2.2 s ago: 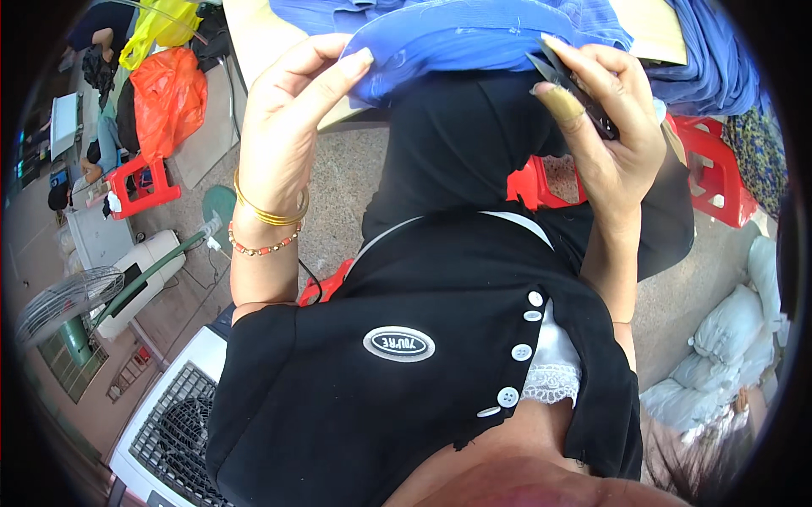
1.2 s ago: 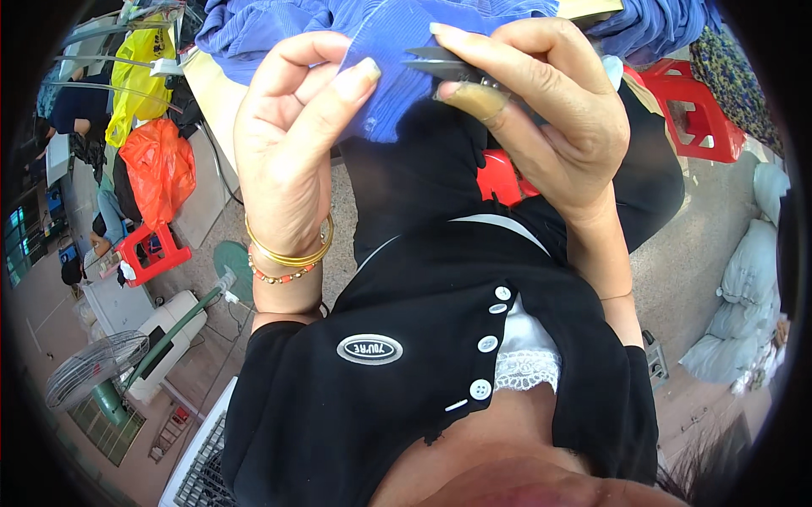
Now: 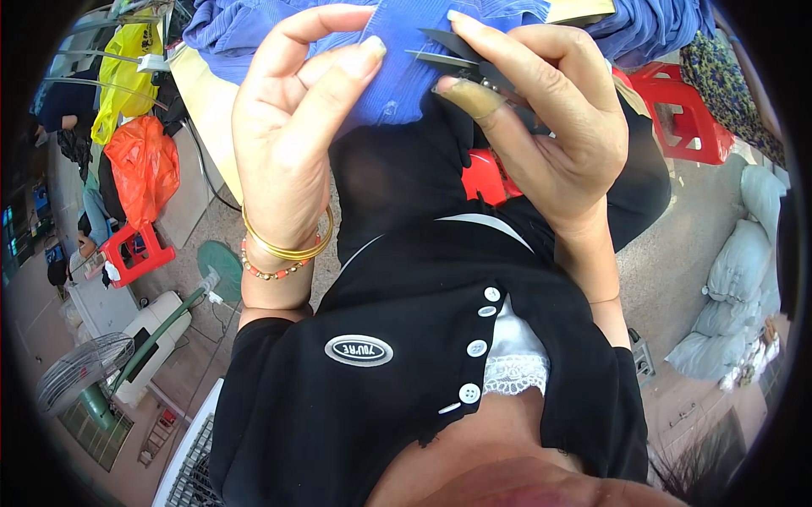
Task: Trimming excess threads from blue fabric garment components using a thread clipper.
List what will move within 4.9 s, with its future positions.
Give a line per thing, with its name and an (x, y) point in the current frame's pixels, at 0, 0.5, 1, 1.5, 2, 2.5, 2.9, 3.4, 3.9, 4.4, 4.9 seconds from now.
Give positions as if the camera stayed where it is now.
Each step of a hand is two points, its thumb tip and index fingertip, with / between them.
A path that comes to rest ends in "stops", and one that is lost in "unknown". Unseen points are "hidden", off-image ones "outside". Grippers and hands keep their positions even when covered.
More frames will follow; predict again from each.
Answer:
black thread clipper: (476, 68) (480, 61) (485, 104) (474, 98) (473, 98) (467, 90) (477, 83) (546, 8) (612, 24) (521, 27) (502, 54)
blue fabric garment: (396, 44) (403, 53) (400, 58) (390, 62) (401, 68) (402, 68) (395, 75) (417, 39) (435, 36) (415, 24) (422, 8)
left hand: (334, 59)/(331, 12) (335, 56)/(335, 10) (367, 26)/(361, 3) (291, 85)/(274, 19) (319, 63)/(316, 4) (322, 61)/(326, 4) (302, 90)/(299, 19) (383, 98)/(381, 41) (363, 60)/(380, 39) (398, 59)/(391, 28) (412, 38)/(404, 30)
right hand: (455, 94)/(453, 23) (461, 85)/(457, 30) (464, 134)/(468, 66) (456, 118)/(456, 66) (461, 121)/(453, 68) (464, 118)/(454, 70) (468, 111)/(468, 60) (474, 20)/(489, 12) (571, 17)/(570, 15) (474, 23)/(496, 38) (479, 71)/(481, 17)

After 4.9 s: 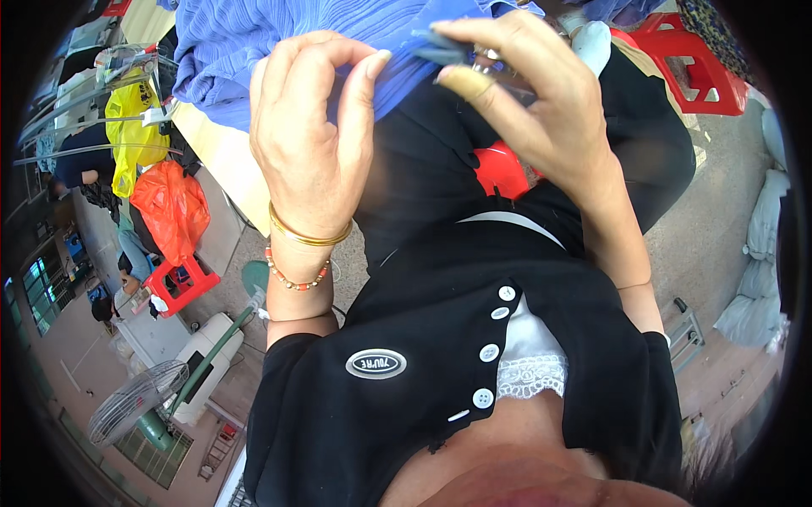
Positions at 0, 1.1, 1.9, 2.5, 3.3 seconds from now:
black thread clipper: (469, 56) (477, 60) (418, 84) (413, 101) (388, 107)
blue fabric garment: (374, 28) (350, 72) (338, 100) (336, 96) (331, 100)
left hand: (375, 62)/(362, 57) (190, 127)/(202, 103) (310, 145)/(302, 126) (286, 135)/(281, 126) (290, 130)/(285, 121)
right hand: (451, 79)/(435, 22) (459, 79)/(449, 32) (415, 108)/(384, 59) (412, 126)/(375, 89) (393, 132)/(356, 94)

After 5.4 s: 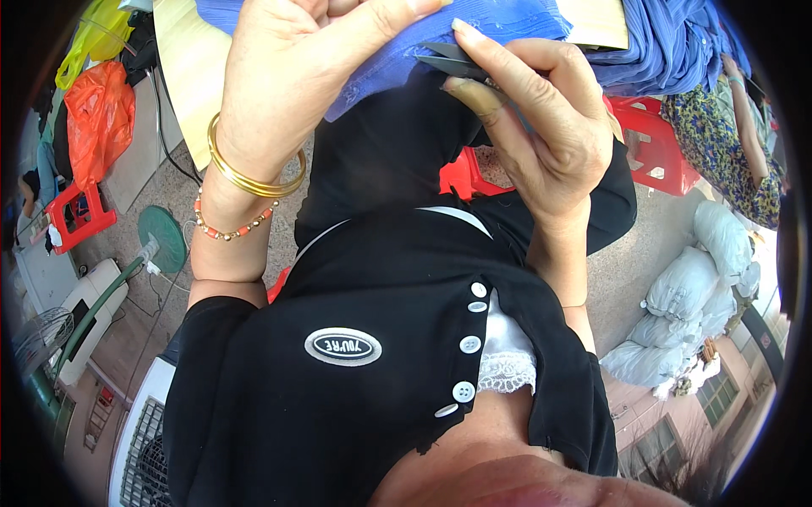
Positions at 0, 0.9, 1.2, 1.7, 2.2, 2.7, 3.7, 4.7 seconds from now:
black thread clipper: (472, 68) (469, 71) (470, 69) (458, 60) (455, 39) (446, 102) (461, 78) (537, 216)
blue fabric garment: hidden (404, 49) (403, 51) (386, 53) (374, 51) (390, 44) (421, 27) outside
right hand: (459, 90)/(464, 35) (463, 93)/(463, 38) (461, 91)/(459, 38) (454, 78)/(449, 28) (443, 60)/(445, 9) (430, 128)/(429, 72) (445, 103)/(460, 52) (460, 203)/(492, 112)

